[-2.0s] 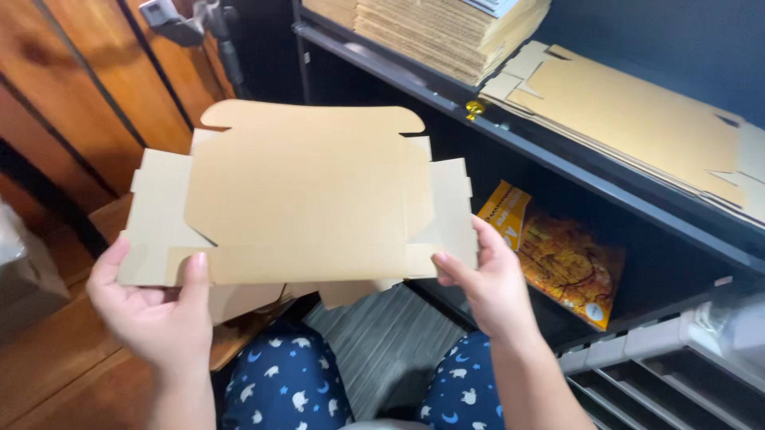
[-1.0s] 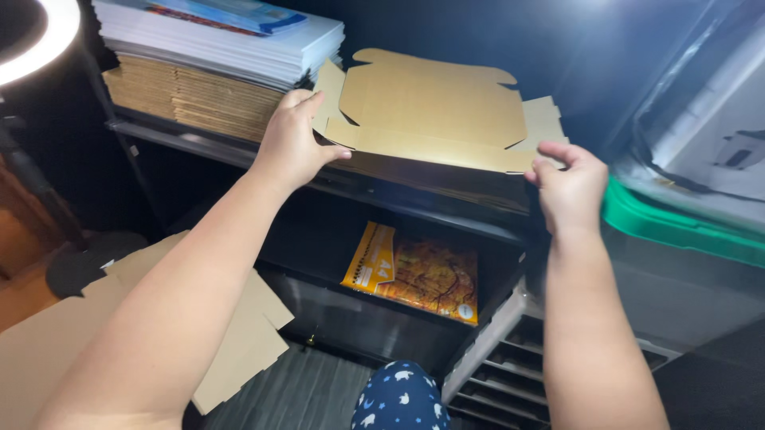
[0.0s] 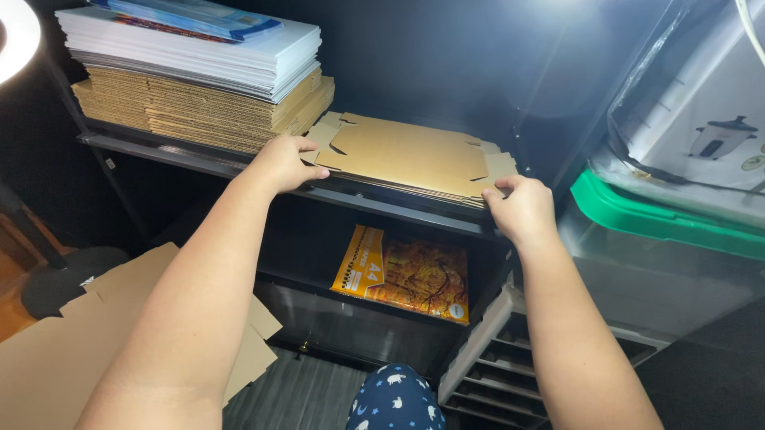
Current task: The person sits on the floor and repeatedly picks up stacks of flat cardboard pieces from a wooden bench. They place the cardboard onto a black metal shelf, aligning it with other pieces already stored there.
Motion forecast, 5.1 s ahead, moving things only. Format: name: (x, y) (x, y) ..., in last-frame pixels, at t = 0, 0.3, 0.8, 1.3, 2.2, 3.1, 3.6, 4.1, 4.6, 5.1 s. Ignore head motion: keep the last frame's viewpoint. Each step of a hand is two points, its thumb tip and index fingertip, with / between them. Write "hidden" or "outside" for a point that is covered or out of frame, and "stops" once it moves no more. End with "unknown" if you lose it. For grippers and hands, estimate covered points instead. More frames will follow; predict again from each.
flat brown cardboard box blank: (406, 155) (405, 155) (404, 156) (401, 156) (400, 156) (403, 158) (332, 183) stops
left hand: (326, 174)/(313, 147) (325, 171)/(314, 150) (319, 173)/(311, 159) (310, 175)/(305, 159) (308, 173)/(298, 155) (300, 179)/(290, 155) (296, 231)/(292, 214) (69, 402)/(47, 395) outside outside
right hand: (491, 190)/(500, 181) (485, 195)/(496, 187) (480, 203)/(499, 190) (481, 205)/(498, 189) (480, 205)/(503, 189) (478, 208)/(508, 179) (388, 203)/(401, 182) (233, 292)/(236, 279) (155, 386)/(154, 356) (153, 394)/(159, 362)

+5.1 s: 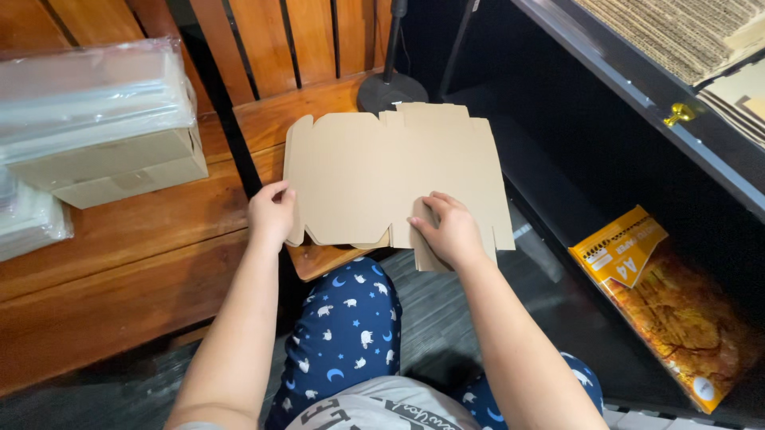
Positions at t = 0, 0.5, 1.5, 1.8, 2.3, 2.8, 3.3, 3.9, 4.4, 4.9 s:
flat brown cardboard box blank: (392, 179) (393, 176) (409, 170) (444, 177) (479, 169) (463, 184) (465, 186) (482, 170) (528, 135) (439, 166)
left hand: (292, 192)/(285, 184) (284, 184)/(284, 175) (330, 156)/(323, 142) (426, 160)/(405, 128) (441, 204)/(426, 172) (431, 213)/(411, 188) (435, 212)/(414, 187) (441, 197)/(430, 177) (444, 158)/(441, 160) (329, 114)/(360, 120)
right hand: (413, 219)/(425, 200) (414, 217)/(425, 197) (407, 223)/(430, 187) (513, 183)/(479, 176) (606, 208)/(554, 189) (507, 220)/(532, 215) (511, 220)/(537, 214) (523, 212)/(540, 209) (540, 186)/(563, 183) (513, 212)/(503, 207)

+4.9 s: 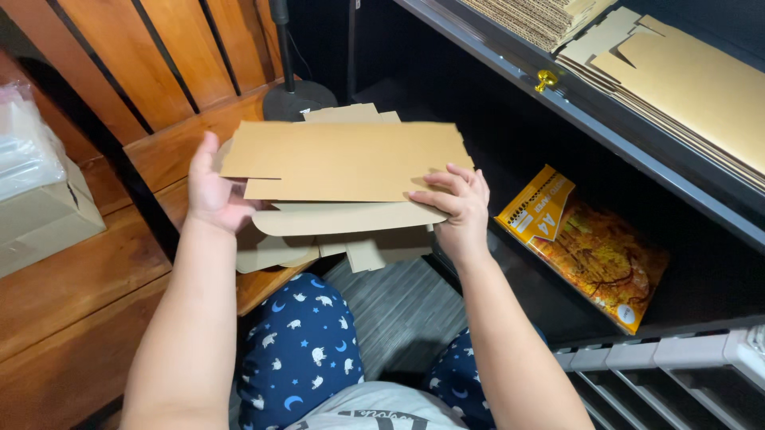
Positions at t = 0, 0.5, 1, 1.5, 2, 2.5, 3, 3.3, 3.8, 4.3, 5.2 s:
flat brown cardboard box blank: (344, 167) (345, 185) (337, 183) (337, 181) (323, 161) (515, 127) outside outside outside outside outside
left hand: (212, 137)/(251, 136) (263, 199)/(245, 193) (282, 205)/(257, 192) (277, 201)/(254, 189) (238, 199)/(207, 183) (370, 198)/(355, 158) (637, 155)/(638, 64) (688, 81)/(700, 11) (655, 82)/(664, 39) (624, 107)/(628, 83) (618, 100)/(618, 83)
right hand: (424, 198)/(412, 195) (435, 211)/(433, 187) (431, 199)/(444, 196) (415, 203)/(427, 196) (429, 189)/(436, 174) (662, 209)/(679, 186) outside outside outside outside outside

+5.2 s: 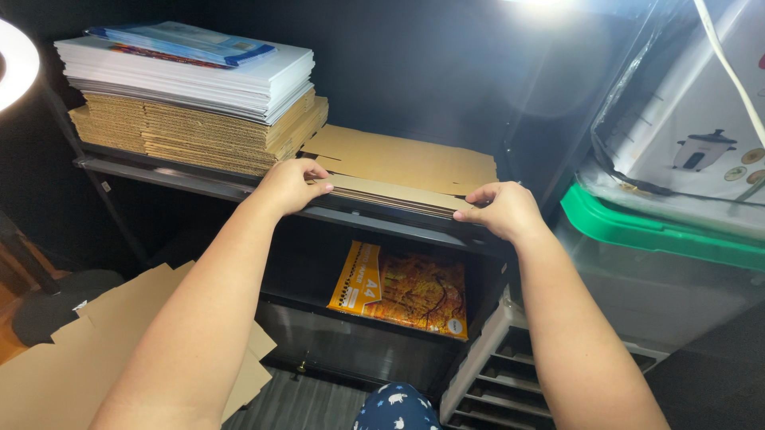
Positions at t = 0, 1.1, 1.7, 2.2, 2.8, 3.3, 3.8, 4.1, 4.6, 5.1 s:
flat brown cardboard box blank: (397, 167) (402, 167) (399, 164) (400, 168) (399, 169) (400, 170) (292, 186) stops
left hand: (328, 189)/(326, 178) (331, 187)/(331, 179) (354, 191)/(351, 180) (362, 190)/(363, 190) (357, 193)/(362, 190) (356, 193)/(360, 190) (312, 245)/(312, 226) (152, 331)/(146, 321) outside outside
right hand: (455, 216)/(470, 200) (451, 208)/(472, 200) (431, 203)/(428, 192) (427, 209)/(426, 206) (428, 206)/(428, 204) (430, 207)/(432, 207) (390, 206)/(396, 195) (302, 246)/(302, 244) (171, 375)/(166, 361) (129, 424)/(132, 404)

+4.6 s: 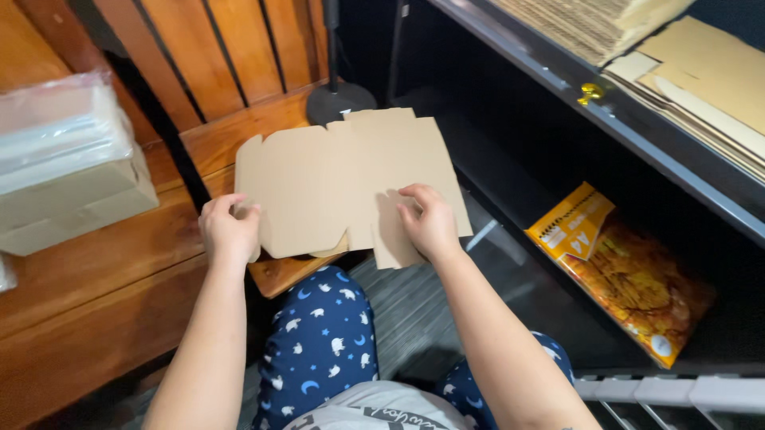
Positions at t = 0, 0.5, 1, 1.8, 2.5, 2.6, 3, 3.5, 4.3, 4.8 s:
flat brown cardboard box blank: (353, 188) (353, 188) (346, 181) (347, 180) (382, 177) (391, 178) (417, 175) (415, 182) (412, 163) (388, 158)
left hand: (255, 207)/(242, 198) (231, 211)/(227, 210) (235, 208)/(243, 210) (236, 205)/(225, 202) (363, 175)/(350, 157) (380, 179)/(368, 161) (392, 203)/(381, 185) (384, 187)/(367, 176) (403, 178)/(387, 174) (414, 184)/(387, 183)
right hand: (401, 204)/(402, 191) (362, 219)/(366, 207) (363, 217)/(368, 204) (363, 222)/(367, 206) (421, 188)/(418, 179) (450, 181)/(436, 177) (531, 210)/(494, 204) (467, 214)/(483, 205) (512, 203)/(509, 206) (451, 202)/(479, 192)

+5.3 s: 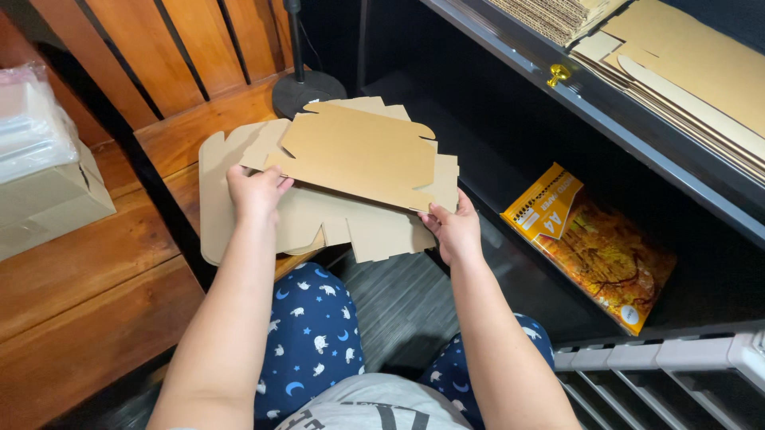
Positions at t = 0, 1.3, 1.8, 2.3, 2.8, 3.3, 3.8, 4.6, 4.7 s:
flat brown cardboard box blank: (356, 158) (428, 129) outside outside (759, 85) (758, 93) stops
left hand: (276, 164)/(251, 161) (277, 170)/(228, 125) (556, 63)/(550, 29) (638, 52)/(641, 8) (617, 67)/(624, 30) (611, 75)/(612, 45) (610, 74)/(609, 46) (608, 73)/(598, 46) (599, 73)/(588, 40)
right hand: (430, 203)/(451, 186) (565, 221)/(618, 177) outside outside outside outside outside outside outside

